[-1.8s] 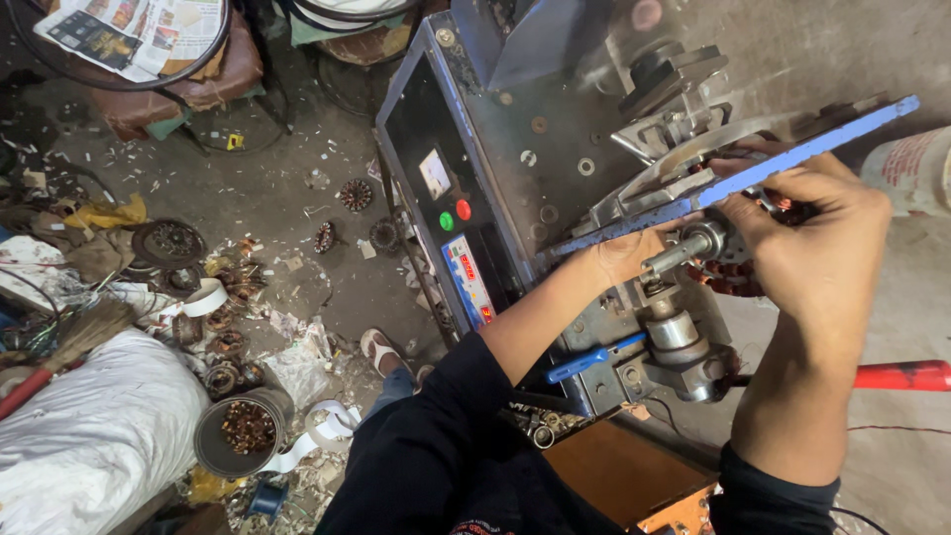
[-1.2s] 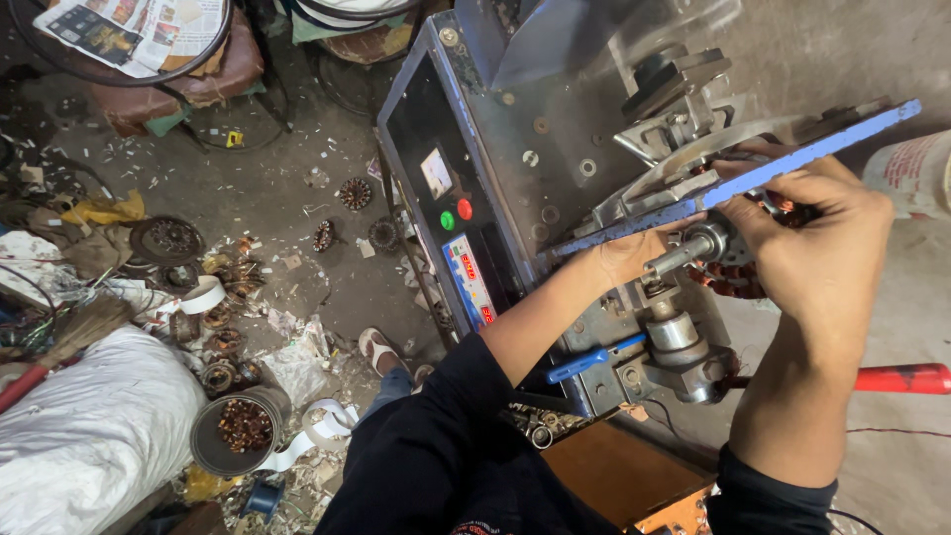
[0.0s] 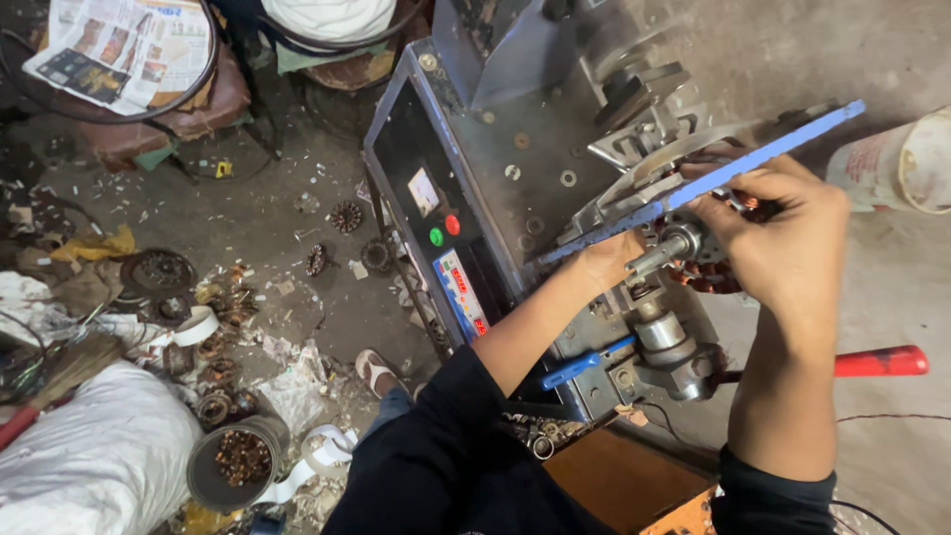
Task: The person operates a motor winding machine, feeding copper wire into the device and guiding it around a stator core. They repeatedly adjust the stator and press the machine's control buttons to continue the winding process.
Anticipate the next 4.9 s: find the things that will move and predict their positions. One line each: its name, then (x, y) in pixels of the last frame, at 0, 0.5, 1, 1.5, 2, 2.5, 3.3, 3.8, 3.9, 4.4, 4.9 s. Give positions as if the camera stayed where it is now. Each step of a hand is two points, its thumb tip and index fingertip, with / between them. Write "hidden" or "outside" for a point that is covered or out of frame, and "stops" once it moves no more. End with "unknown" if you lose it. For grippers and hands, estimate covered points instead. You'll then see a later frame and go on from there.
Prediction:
copper-wound stator with steel shaft: (703, 238) (691, 228) (674, 224) (677, 222) (667, 231) (663, 236) (669, 235) (684, 241) (688, 247) (684, 248) (691, 252)
perforated metal winding arm with counterweight: (617, 37) (617, 37) (617, 37) (620, 56) (623, 71) (579, 61) (625, 59) stops
left hand: (626, 214)/(657, 185) (631, 218)/(648, 214) (599, 96)/(619, 72) (664, 16)/outside outside outside/(551, 20) (655, 266)/(625, 197) (669, 283)/(641, 206) (667, 290)/(648, 209) (662, 289)/(660, 224) (667, 293)/(668, 221)
right hand: (689, 199)/(698, 159) (682, 190)/(691, 152) (668, 192)/(680, 166) (670, 196)/(676, 168) (664, 201)/(668, 173) (660, 205)/(662, 180) (672, 204)/(676, 171) (680, 234)/(702, 198) (681, 243)/(712, 219) (673, 255)/(724, 214) (678, 261)/(730, 242)

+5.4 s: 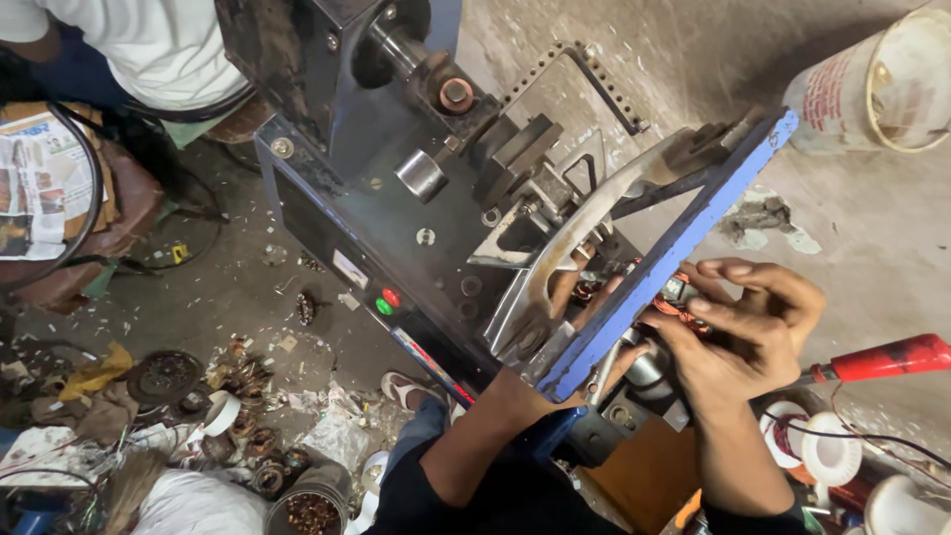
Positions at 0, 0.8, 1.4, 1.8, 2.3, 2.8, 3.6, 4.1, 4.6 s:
left hand: (642, 351)/(628, 289) (641, 352)/(626, 299) (639, 347)/(622, 297) (644, 347)/(614, 281) (644, 354)/(613, 277) (621, 354)/(620, 292) (641, 344)/(612, 284) stops
right hand: (643, 314)/(703, 302) (641, 318)/(713, 298) (642, 314)/(706, 305) (648, 312)/(709, 302) (653, 310)/(712, 299) (661, 301)/(692, 299) (652, 315)/(706, 298) (658, 315)/(721, 257) (651, 310)/(713, 265)

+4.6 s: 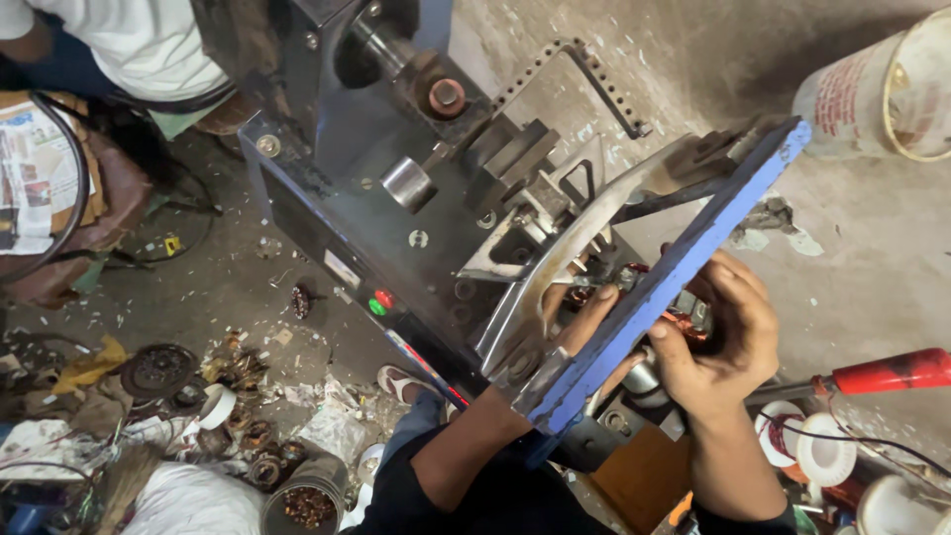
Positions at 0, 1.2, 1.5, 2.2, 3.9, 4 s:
copper-wound stator with steel shaft: (663, 305) (685, 361) (678, 324) (684, 294) hidden (706, 273)
left hand: (637, 356)/(621, 307) (685, 439)/(686, 331) (675, 336)/(689, 284) (597, 220)/(622, 215) (430, 375)/(402, 341) (428, 376)/(401, 343)
right hand: (649, 323)/(714, 278) (711, 347)/(730, 334) (697, 328)/(707, 310) (660, 284)/(665, 257) unknown

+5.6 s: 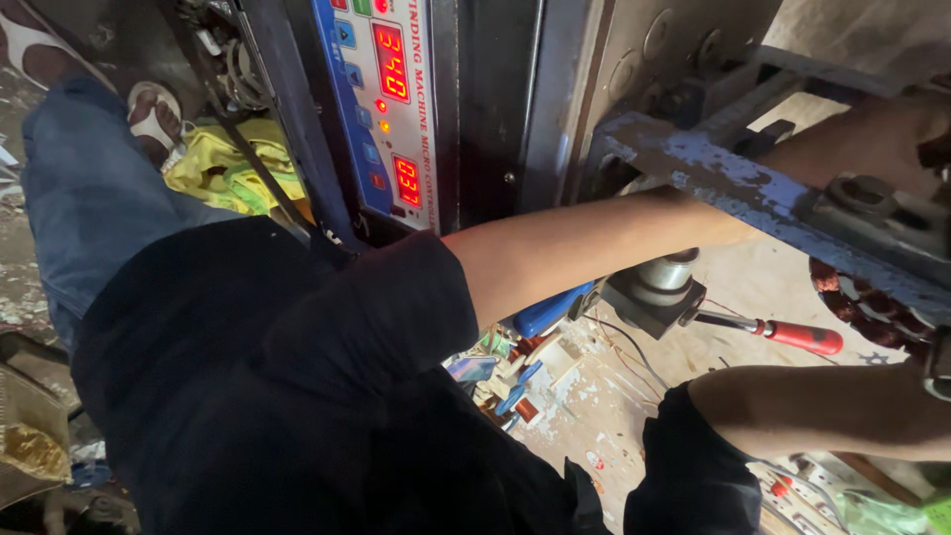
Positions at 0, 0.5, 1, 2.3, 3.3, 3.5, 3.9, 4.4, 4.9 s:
copper-wound stator with steel shaft: hidden hidden (877, 286) (783, 210) (858, 235) (835, 218) (786, 161) (789, 159) (793, 176)

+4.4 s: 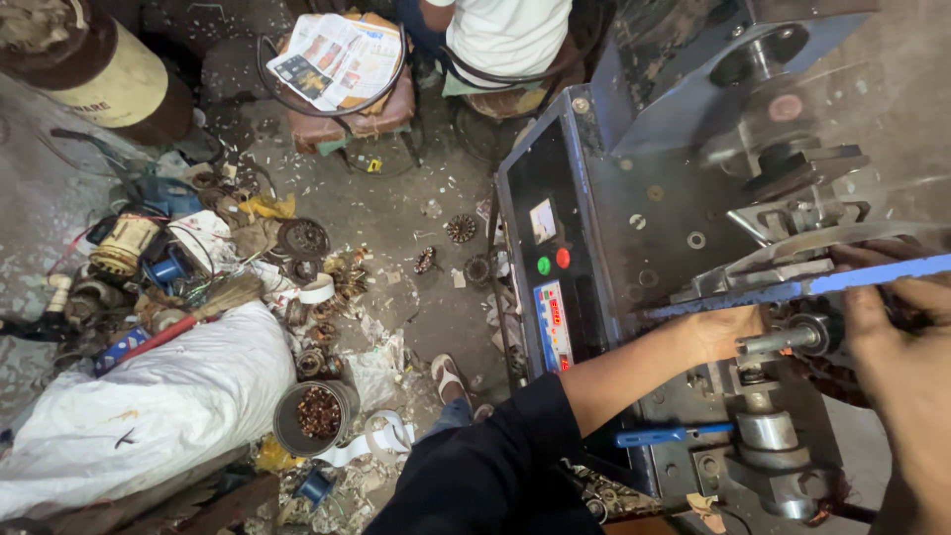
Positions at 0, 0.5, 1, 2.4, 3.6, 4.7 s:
copper-wound stator with steel shaft: (835, 336) (830, 341) (837, 352) (846, 352) stops
left hand: (775, 278)/(815, 284) (782, 303)/(805, 291) (753, 302)/(802, 297) (749, 301)/(799, 279) (773, 298)/(818, 286) (766, 420)/(767, 323)
right hand: (850, 282)/(843, 248) (853, 281)/(860, 246) (862, 295)/(864, 253) (864, 294)/(863, 257) (873, 300)/(866, 263) (864, 296)/(866, 263)

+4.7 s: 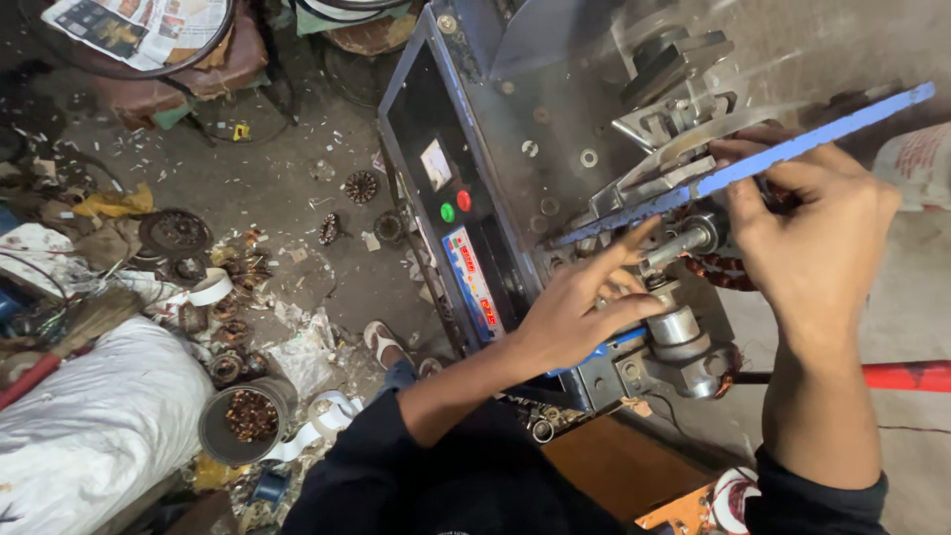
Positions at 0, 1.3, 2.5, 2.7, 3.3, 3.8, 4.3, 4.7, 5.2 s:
perforated metal winding arm with counterweight: (654, 18) (654, 18) (654, 18) (654, 18) (654, 18) (654, 18) (654, 18) (615, 33) (615, 30)
left hand: (664, 309)/(654, 218) (660, 298)/(690, 257) (613, 265)/(635, 239) (661, 209)/(682, 197) (652, 194)/(695, 182) (586, 286)/(620, 283) (525, 93)/(534, 79) (583, 89)/(568, 33) (547, 212)/(554, 221)

